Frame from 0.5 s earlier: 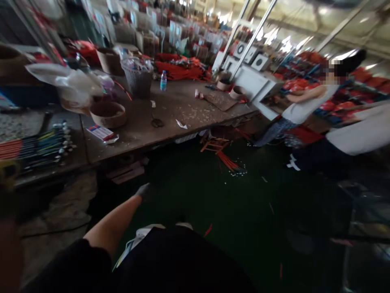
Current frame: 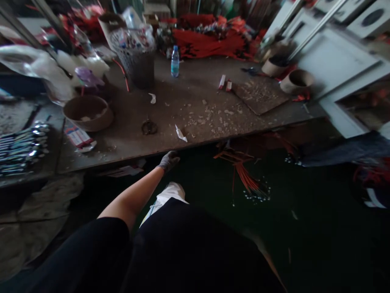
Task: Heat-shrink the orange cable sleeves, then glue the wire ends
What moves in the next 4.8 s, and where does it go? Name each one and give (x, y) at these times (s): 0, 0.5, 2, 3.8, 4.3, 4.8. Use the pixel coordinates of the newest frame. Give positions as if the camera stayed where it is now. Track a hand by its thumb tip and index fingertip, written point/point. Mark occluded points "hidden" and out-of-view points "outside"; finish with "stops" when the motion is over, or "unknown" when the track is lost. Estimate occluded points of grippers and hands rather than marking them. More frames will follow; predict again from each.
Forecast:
small white glue tube: (180, 133) (180, 132) (188, 123) (166, 124) (144, 122) (160, 107)
left hand: (181, 160)/(178, 155) (189, 139)/(186, 140) (197, 131)/(191, 136) (172, 137)/(169, 139) (155, 136)/(152, 135) (196, 122)/(186, 118)

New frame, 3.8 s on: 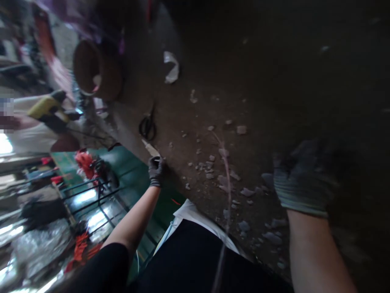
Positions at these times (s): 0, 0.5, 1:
small white glue tube: (152, 150) (117, 139) (125, 140)
left hand: (164, 160)/(160, 159) (147, 145)/(144, 142) (205, 174)/(202, 151)

